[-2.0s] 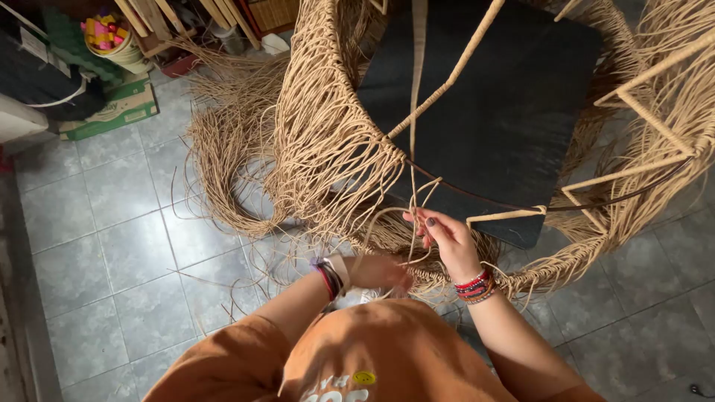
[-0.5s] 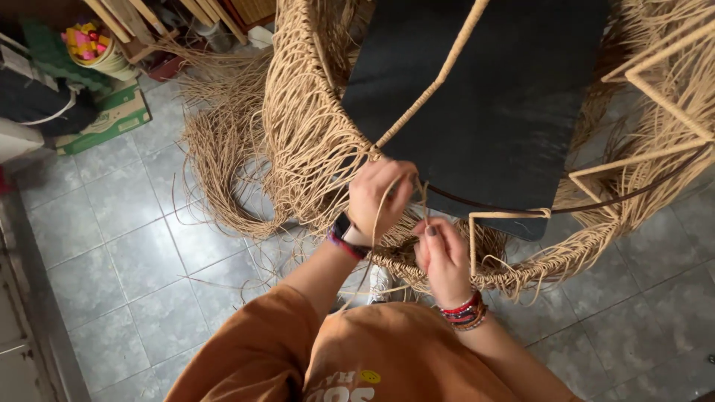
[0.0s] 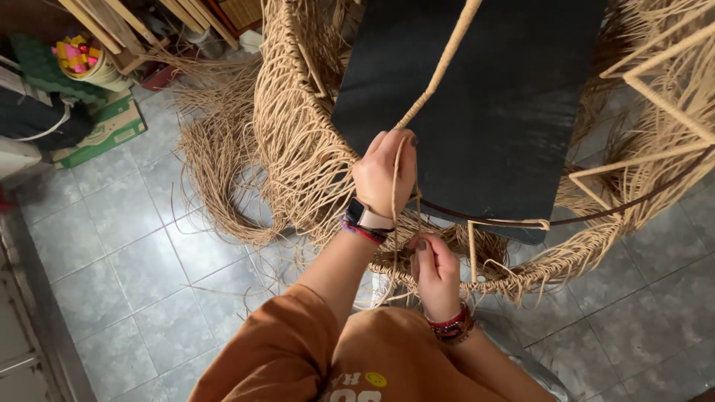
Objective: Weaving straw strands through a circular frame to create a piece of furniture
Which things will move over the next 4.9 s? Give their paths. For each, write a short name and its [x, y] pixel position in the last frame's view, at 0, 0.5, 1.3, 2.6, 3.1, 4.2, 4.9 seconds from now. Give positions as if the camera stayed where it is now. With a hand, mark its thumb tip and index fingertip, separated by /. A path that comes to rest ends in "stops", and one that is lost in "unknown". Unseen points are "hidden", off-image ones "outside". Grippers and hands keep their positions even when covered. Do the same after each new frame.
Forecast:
tan straw strand: [411, 201] [406, 205] [394, 218] hidden hidden hidden hidden
left hand: [411, 139]/[416, 141] [401, 127]/[403, 133] [372, 228]/[373, 244] outside outside outside outside
right hand: [424, 241]/[407, 248] [421, 255]/[404, 261] [394, 278]/[392, 282] outside outside outside outside

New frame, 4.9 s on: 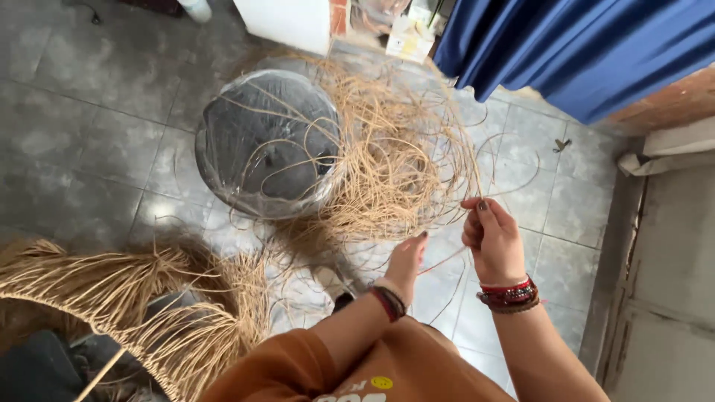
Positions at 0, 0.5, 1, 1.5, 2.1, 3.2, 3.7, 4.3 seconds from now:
tan straw strand: [476, 190] [493, 286] [518, 239] [497, 281] [497, 287] [469, 263] [462, 213] [489, 195]
left hand: [429, 232]/[429, 247] [408, 193]/[424, 186] [469, 255]/[488, 263] [498, 325]/[491, 324] [455, 200]/[469, 219] [420, 210]/[431, 219] [480, 234]/[468, 237] [480, 195]/[479, 194]
right hand: [482, 205]/[462, 204] [553, 276]/[549, 283] [518, 243]/[523, 260] [494, 259]/[489, 269] [539, 294]/[525, 298] [520, 209]/[491, 211] [454, 209]/[455, 217] [498, 200]/[489, 200]

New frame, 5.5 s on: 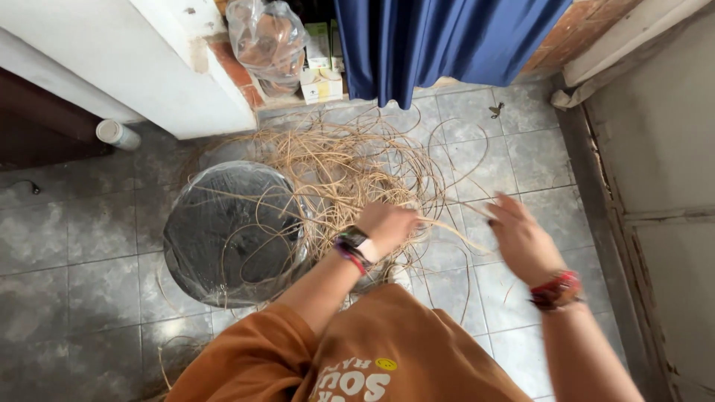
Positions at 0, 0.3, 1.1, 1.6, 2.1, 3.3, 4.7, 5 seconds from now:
tan straw strand: [452, 230] [446, 220] [456, 207] [443, 227] [464, 237] [448, 247] [470, 254] [474, 257]
left hand: [417, 226]/[417, 228] [405, 212]/[394, 214] [403, 212]/[412, 209] [426, 223]/[421, 224] [432, 235]/[457, 204] [403, 239]/[393, 241] [406, 223]/[401, 224] [468, 267]/[471, 271]
right hand: [489, 223]/[482, 207] [493, 230]/[482, 229] [471, 215]/[464, 230] [458, 229]/[463, 250] [476, 240]/[482, 263] [490, 223]/[483, 207] [547, 263]/[536, 270] [477, 252]/[466, 249]

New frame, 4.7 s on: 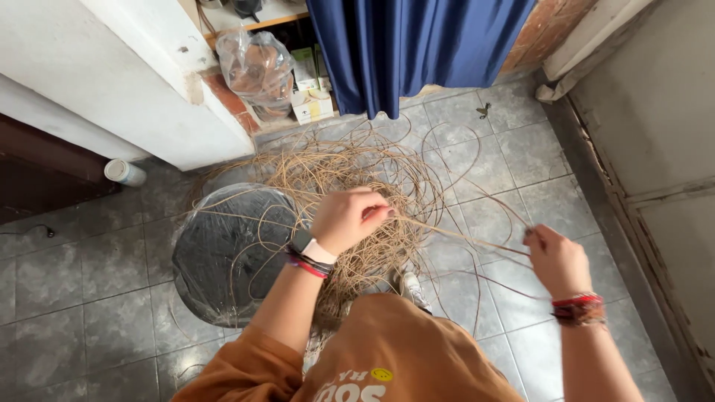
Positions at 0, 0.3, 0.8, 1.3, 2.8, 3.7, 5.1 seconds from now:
tan straw strand: [458, 237] [462, 239] [464, 232] [471, 225] [448, 217] [408, 217] outside
left hand: [391, 210]/[387, 212] [454, 246]/[459, 249] [450, 232]/[456, 231] [426, 211]/[429, 207] [422, 192]/[429, 184] [359, 277]/[372, 249] outside
right hand: [536, 239]/[528, 248] [467, 236]/[457, 234] [482, 228]/[469, 225] [509, 229]/[501, 225] [477, 241]/[464, 245] [437, 199]/[448, 203] outside

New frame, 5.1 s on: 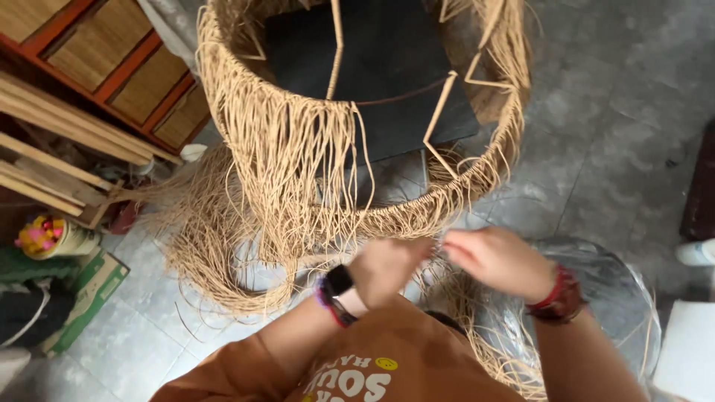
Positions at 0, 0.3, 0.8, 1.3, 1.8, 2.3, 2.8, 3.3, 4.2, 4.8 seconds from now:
tan straw strand: [368, 168] [368, 168] [368, 168] [368, 168] [368, 168] [368, 168] [368, 168] [381, 145] [393, 130] [373, 152]
tan straw strand: [438, 240] [411, 204] [418, 163] [413, 154] [411, 159] [418, 145] [390, 105] [410, 108] [413, 115] [399, 131]
left hand: [432, 265]/[426, 258] [395, 240]/[378, 187] [429, 183]/[408, 153] [408, 169]/[401, 153] [358, 188]/[360, 183] [382, 178]/[371, 164] [402, 135]/[384, 100] [429, 145]/[425, 143] [420, 151]/[420, 158] [409, 148]/[419, 148]
right hand: [449, 253]/[439, 246] [434, 205]/[421, 203] [420, 164]/[418, 168] [427, 149]/[415, 153] [454, 135]/[453, 145] [458, 121]/[449, 129] [393, 95]/[395, 97] [423, 128]/[407, 127] [417, 128]/[414, 128] [407, 129]/[400, 127]

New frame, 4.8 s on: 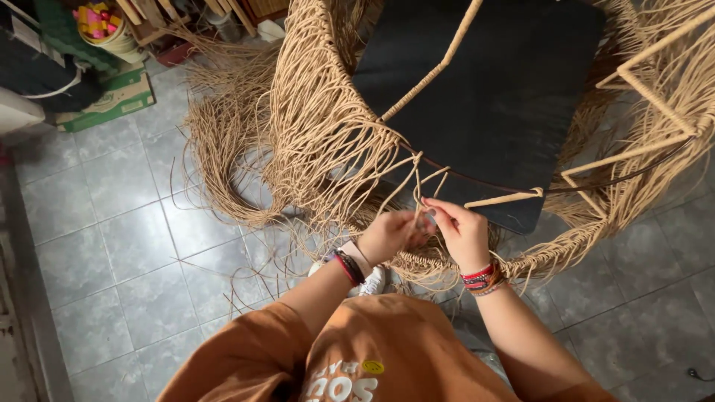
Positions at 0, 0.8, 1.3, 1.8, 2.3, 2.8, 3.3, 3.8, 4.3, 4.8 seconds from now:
tan straw strand: [422, 202] [415, 200] [416, 200] [416, 200] [412, 194] [411, 190] [402, 192] [416, 171] [423, 169] [419, 163]
left hand: [419, 227]/[430, 233] [422, 230]/[431, 231] [412, 276]/[404, 291] [404, 289]/[408, 290] [419, 247]/[422, 259] [430, 215]/[434, 230] [395, 256]/[394, 244] [420, 144]/[414, 149] [424, 106]/[417, 112] [393, 147]/[405, 149]
right hand: [432, 207]/[427, 200] [425, 208]/[413, 195] [423, 208]/[412, 194] [422, 204]/[408, 192] [420, 202]/[408, 193] [415, 202]/[406, 190] [402, 205]/[393, 195] [428, 204]/[415, 202] [425, 228]/[412, 230] [409, 237]/[398, 237]

